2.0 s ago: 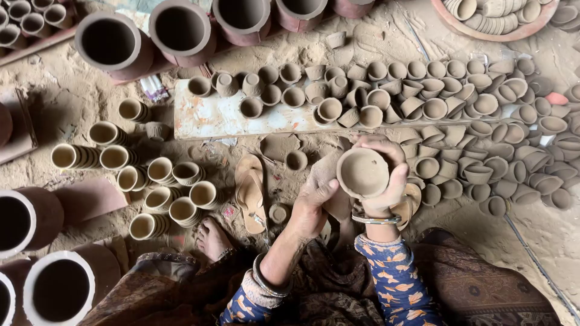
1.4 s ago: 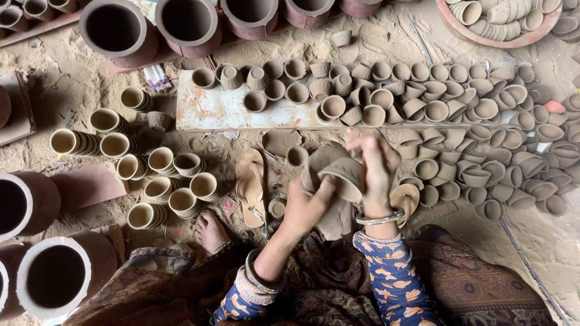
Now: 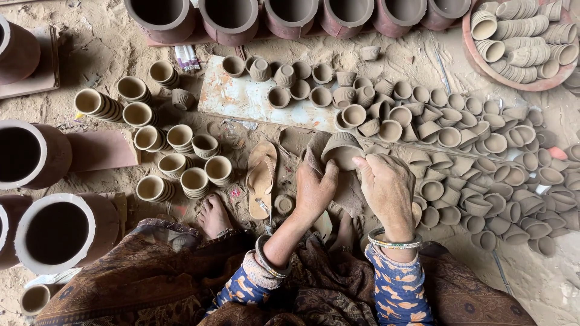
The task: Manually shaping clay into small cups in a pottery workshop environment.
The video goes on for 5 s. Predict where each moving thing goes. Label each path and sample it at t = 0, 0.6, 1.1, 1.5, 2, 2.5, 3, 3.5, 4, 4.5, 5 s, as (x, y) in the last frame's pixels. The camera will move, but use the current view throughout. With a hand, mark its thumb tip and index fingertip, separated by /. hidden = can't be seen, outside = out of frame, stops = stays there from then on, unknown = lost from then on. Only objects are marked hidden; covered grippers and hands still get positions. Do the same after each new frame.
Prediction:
small clay cup: (343, 152) (349, 164) (346, 172) (343, 164) stops
dusty blue-backed sandpaper piece: (337, 181) (354, 202) (335, 195) (335, 189) (336, 189) (339, 190) stops
left hand: (333, 161)/(329, 147) (346, 172)/(344, 160) (346, 163)/(342, 160) (334, 165)/(329, 147) (331, 163)/(324, 145) (331, 162)/(324, 151) (333, 163)/(329, 146) stops
right hand: (354, 158)/(369, 169) (354, 187)/(360, 141) (355, 196)/(352, 150) (356, 169)/(358, 146) (353, 153)/(356, 141) (351, 150)/(356, 141) (348, 150)/(353, 140) (351, 149)/(354, 141) (349, 150)/(352, 141) (346, 155)/(346, 161) (347, 155)/(349, 138)

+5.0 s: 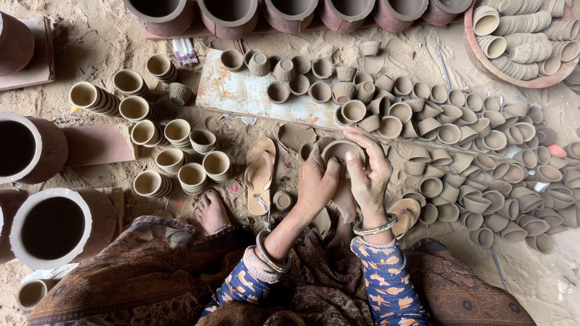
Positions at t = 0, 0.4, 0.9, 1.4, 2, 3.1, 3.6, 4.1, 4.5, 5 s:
small clay cup: (343, 158) (341, 159) (340, 158) (340, 158) (338, 157) (375, 167) hidden hidden hidden hidden
dusty blue-backed sandpaper piece: (341, 190) (340, 190) (336, 186) (337, 188) (314, 157) (309, 146) (374, 172) (346, 161) (308, 221) (324, 162)
left hand: (333, 159)/(329, 142) (334, 160)/(328, 137) (330, 159)/(326, 139) (332, 160)/(322, 138) (327, 159)/(324, 141) (308, 147)/(316, 121) (392, 242)/(456, 212) (349, 199)/(351, 140) (343, 254)/(378, 242) (345, 181)/(346, 151)
right hand: (348, 152)/(350, 135) (356, 148)/(350, 134) (347, 146)/(355, 134) (351, 148)/(357, 141) (384, 138)/(361, 134) (411, 142)/(376, 144) (425, 157)/(400, 149) (382, 184)/(371, 161) (325, 201)/(319, 175) (316, 184)/(312, 183)

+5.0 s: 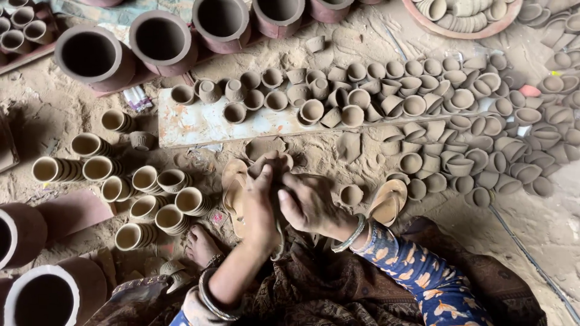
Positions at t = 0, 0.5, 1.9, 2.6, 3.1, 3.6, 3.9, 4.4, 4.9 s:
small clay cup: hidden (299, 187) (302, 197) (298, 204) (302, 191) (298, 201) (296, 206) (314, 184) (331, 162)
dusty blue-backed sandpaper piece: (272, 177) (277, 183) (282, 174) (282, 184) (288, 196) (296, 196) (283, 182) (291, 193) (266, 189)
left hand: (296, 190)/(292, 159) (283, 170)/(290, 151) (278, 158)/(291, 141) (285, 153)/(297, 143) (288, 174)/(295, 150) (332, 208)/(334, 176) (293, 169)/(293, 145) (293, 168)/(302, 149) (260, 176)/(262, 165)
right hand: (284, 194)/(284, 193) (293, 187)/(299, 191) (301, 186)/(303, 189) (297, 188)/(298, 185) (297, 182)/(292, 178) (325, 181)/(313, 171) (297, 190)/(300, 181) (297, 185)/(292, 184) (346, 141)/(320, 145)

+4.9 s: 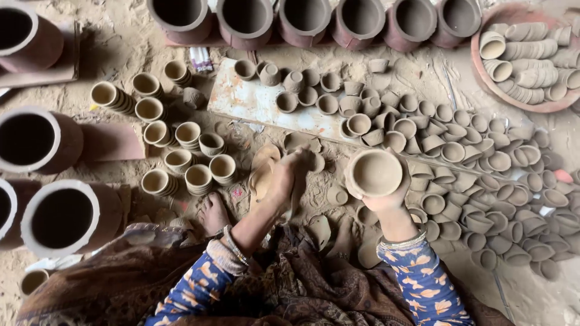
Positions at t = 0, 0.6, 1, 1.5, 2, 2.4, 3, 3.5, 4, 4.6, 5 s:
small clay cup: (376, 173) (367, 171) (363, 177) (357, 174) (354, 171) (379, 167) (353, 156) (366, 164) (366, 161) (371, 156) (350, 146)
dusty blue-backed sandpaper piece: (299, 177) (305, 159) (355, 194) (341, 189) (319, 175) (292, 170) (304, 176) (335, 170) (322, 172) (308, 166) (325, 180)
left hand: (298, 163)/(304, 153) (330, 184)/(351, 155) (354, 221)/(366, 184) (358, 210)/(363, 182) (335, 202)/(358, 175) (297, 168)/(298, 142) (324, 195)/(332, 157) (357, 188)/(356, 155) (356, 186)/(364, 158) (316, 162)/(309, 137) (316, 166)/(320, 149)
right hand: (399, 157)/(371, 153) (395, 159)/(381, 152) (387, 158)/(361, 157) (379, 159)/(356, 158) (376, 156)/(366, 154) (400, 151)/(372, 148) (383, 141)/(354, 134) (378, 159)/(375, 149) (382, 149)/(365, 138) (393, 145)/(365, 136) (372, 151)/(361, 130)

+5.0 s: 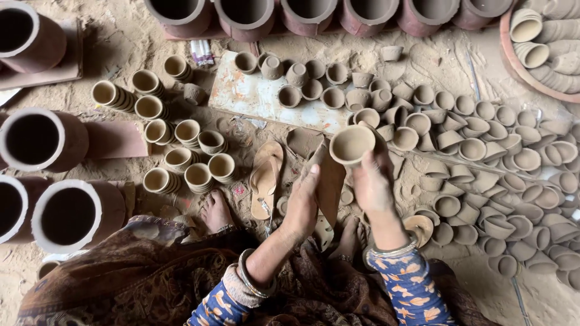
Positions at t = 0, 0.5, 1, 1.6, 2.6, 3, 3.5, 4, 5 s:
small clay cup: (353, 146) (326, 170) (333, 155) (309, 180) (357, 173) (385, 172) (363, 175) (349, 176) (348, 184)
dusty blue-backed sandpaper piece: (326, 181) (304, 157) (306, 168) (280, 158) (300, 166) (357, 184) (351, 197) (313, 190) (307, 173)
left hand: (317, 168)/(322, 149) (302, 158)/(313, 141) (299, 164)/(296, 139) (280, 147)/(280, 126) (320, 183)/(319, 143) (385, 210)/(387, 183) (364, 196)/(368, 178) (346, 205)/(356, 177) (336, 204)/(355, 186)
right hand: (376, 151)/(364, 128) (330, 189)/(340, 142) (325, 179)/(335, 140) (321, 187)/(320, 154) (382, 147)/(352, 150) (409, 169)/(384, 154) (377, 163)/(359, 157) (366, 156)/(348, 159) (358, 161)/(342, 169)

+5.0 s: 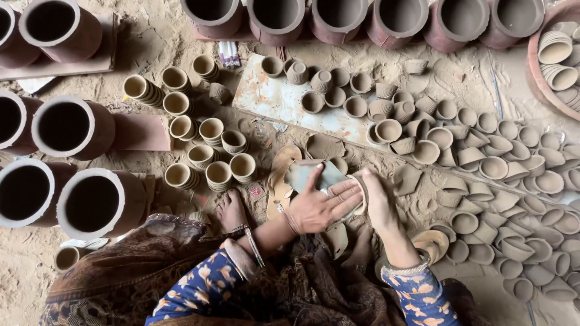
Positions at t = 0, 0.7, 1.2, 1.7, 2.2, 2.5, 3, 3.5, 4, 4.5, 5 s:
small clay cup: (359, 194) (354, 187) (353, 197) (341, 186) (341, 191) (359, 203) (336, 188) (344, 191) (381, 171) (329, 177) (362, 168)
dusty blue-backed sandpaper piece: (317, 181) (333, 197) (314, 187) (326, 199) (303, 181) (328, 210) (314, 197) (333, 220) (294, 159) (310, 177) (288, 161)
left hand: (346, 214)/(366, 197) (358, 217)/(357, 206) (337, 214)/(362, 201) (349, 218)/(355, 200) (329, 212)/(349, 201) (337, 227)/(345, 208) (328, 201)/(333, 196) (304, 188)/(338, 193) (288, 149)/(284, 120) (296, 165)/(311, 139) (269, 154)/(283, 136)
right hand: (370, 171)/(354, 179) (360, 175)/(353, 174) (366, 173)/(349, 180) (359, 173)/(344, 176) (347, 170)/(331, 175) (370, 188)/(355, 177) (340, 185)/(335, 183) (346, 182)/(341, 187) (374, 170)/(388, 154) (322, 177)/(325, 171) (360, 176)/(364, 154)

